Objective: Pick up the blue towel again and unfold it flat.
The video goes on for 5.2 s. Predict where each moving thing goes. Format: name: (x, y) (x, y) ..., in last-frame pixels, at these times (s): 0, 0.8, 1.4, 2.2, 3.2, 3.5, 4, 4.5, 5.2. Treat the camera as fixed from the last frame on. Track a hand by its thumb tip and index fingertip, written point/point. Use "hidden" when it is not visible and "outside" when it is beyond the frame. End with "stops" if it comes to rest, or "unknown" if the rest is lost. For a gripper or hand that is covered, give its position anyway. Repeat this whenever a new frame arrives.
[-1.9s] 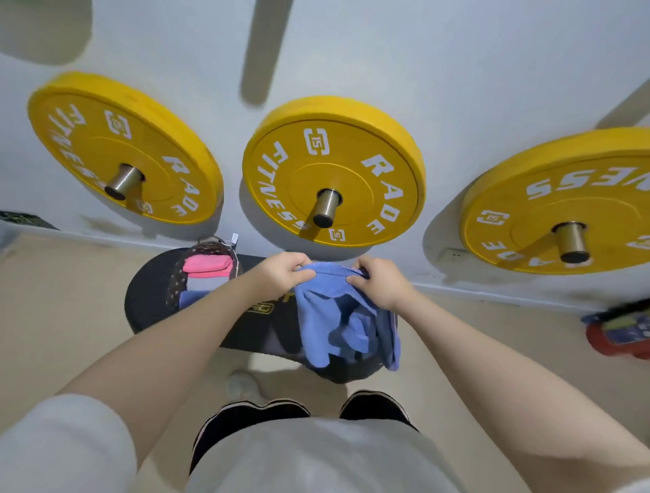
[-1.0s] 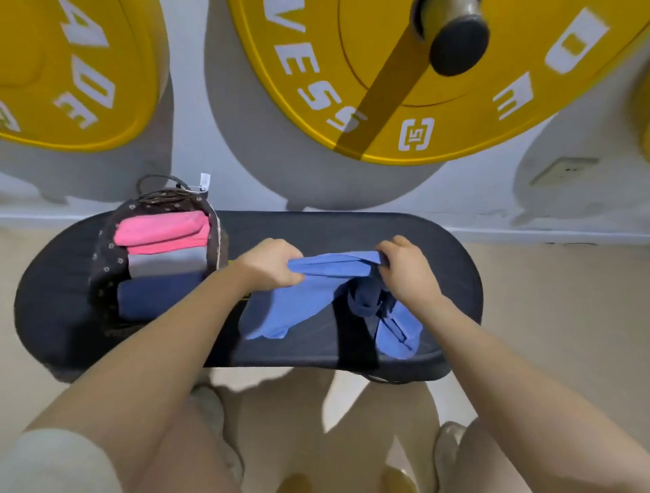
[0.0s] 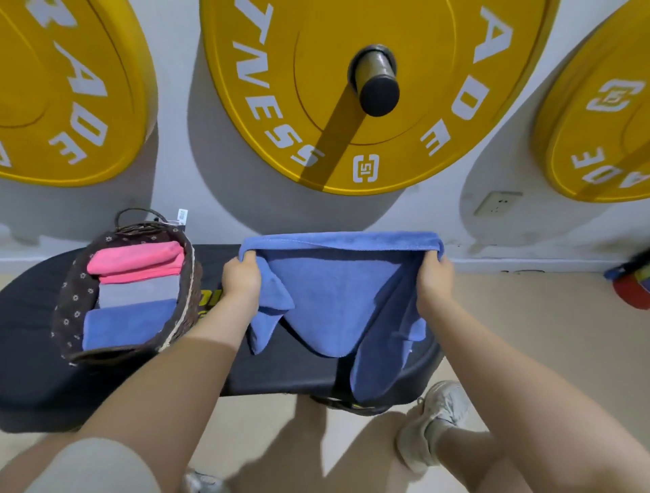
blue towel: (340, 290) (316, 314) (322, 329) (294, 326) (315, 315) (317, 318) (304, 323) (319, 316) (332, 327)
left hand: (246, 251)/(252, 259) (230, 334)/(250, 327) (228, 300)/(235, 281) (230, 291)/(235, 285) (232, 372)/(239, 348) (194, 390)/(209, 376) (358, 331)/(363, 314) (411, 324)/(384, 283) (419, 368)/(412, 324)
right hand: (431, 254)/(414, 258) (403, 334)/(393, 339) (321, 304)/(319, 307) (234, 268)/(253, 276) (276, 327)/(265, 330) (297, 345)/(291, 347) (421, 309)/(414, 303) (421, 286)/(424, 286) (438, 367)/(440, 363)

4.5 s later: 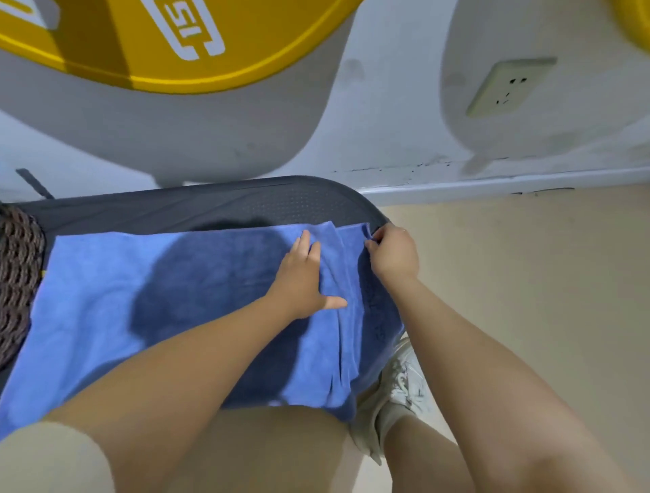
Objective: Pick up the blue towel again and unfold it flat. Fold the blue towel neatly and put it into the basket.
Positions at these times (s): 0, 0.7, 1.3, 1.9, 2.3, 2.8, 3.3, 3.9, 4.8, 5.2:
blue towel: (208, 300) (221, 317) (220, 321) (229, 323) (222, 325) (117, 339) (104, 324) (46, 357) (36, 406) (46, 409)
left hand: (348, 300)/(315, 238) (354, 366)/(350, 300) (325, 394)/(336, 372) (278, 403)/(300, 363) (270, 402)/(284, 375) (91, 393)/(103, 356) (46, 413)/(21, 441) (29, 393)/(34, 397) (34, 417)/(36, 419) (26, 411)/(27, 430)
right hand: (373, 238)/(380, 237) (390, 353)/(395, 347) (368, 367)/(358, 373) (375, 364)/(372, 361) (379, 357)/(384, 334) (161, 352)/(140, 317) (78, 381)/(72, 353) (23, 390)/(24, 408) (84, 466)/(9, 444) (77, 466)/(38, 427)

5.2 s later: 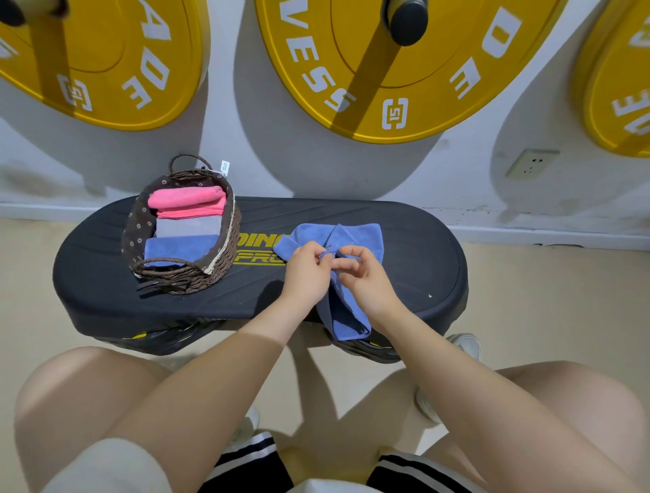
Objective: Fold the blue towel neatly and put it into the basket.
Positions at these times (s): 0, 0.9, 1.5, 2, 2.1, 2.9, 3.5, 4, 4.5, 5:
blue towel: (340, 249) (348, 264) (351, 238) (358, 166) (353, 194) (351, 264) stops
left hand: (325, 253)/(327, 259) (257, 208)/(261, 206) (241, 173)/(238, 162) (257, 150)/(256, 142) (266, 191)/(269, 185) (283, 265)/(279, 270) (290, 227)/(292, 235) (298, 232)/(294, 222) (318, 277)/(308, 263) (348, 270)/(346, 248)
right hand: (346, 279)/(338, 255) (454, 264)/(447, 255) (462, 178)/(468, 167) (452, 176)/(448, 162) (449, 208)/(439, 199) (426, 275)/(421, 280) (412, 240)/(410, 249) (406, 237)/(415, 240) (362, 266)/(376, 251) (405, 272)/(412, 266)

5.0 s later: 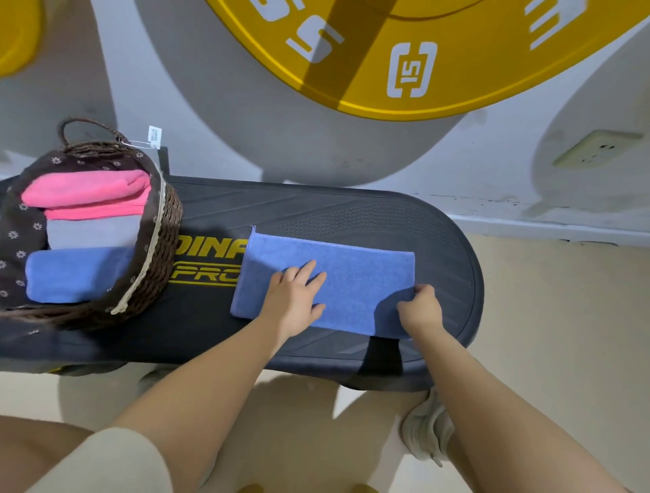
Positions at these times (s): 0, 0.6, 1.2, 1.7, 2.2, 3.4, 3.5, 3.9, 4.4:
blue towel: (330, 285) (295, 276) (288, 279) (293, 277) (278, 271) (266, 274) (268, 263) (134, 242) (46, 219)
left hand: (324, 299)/(325, 265) (305, 273)/(309, 255) (267, 260)/(273, 251) (284, 315)/(281, 269) (258, 286)/(273, 258) (268, 244)/(271, 253) (258, 238)/(271, 237) (88, 223)/(113, 205) outside/(19, 214)
right hand: (402, 303)/(413, 291) (320, 272)/(325, 245) (319, 275)/(317, 253) (303, 291)/(336, 261) (273, 266)/(295, 246) (275, 285)/(274, 269) (269, 276)/(289, 246) (160, 291)/(174, 246) (78, 207)/(103, 218)

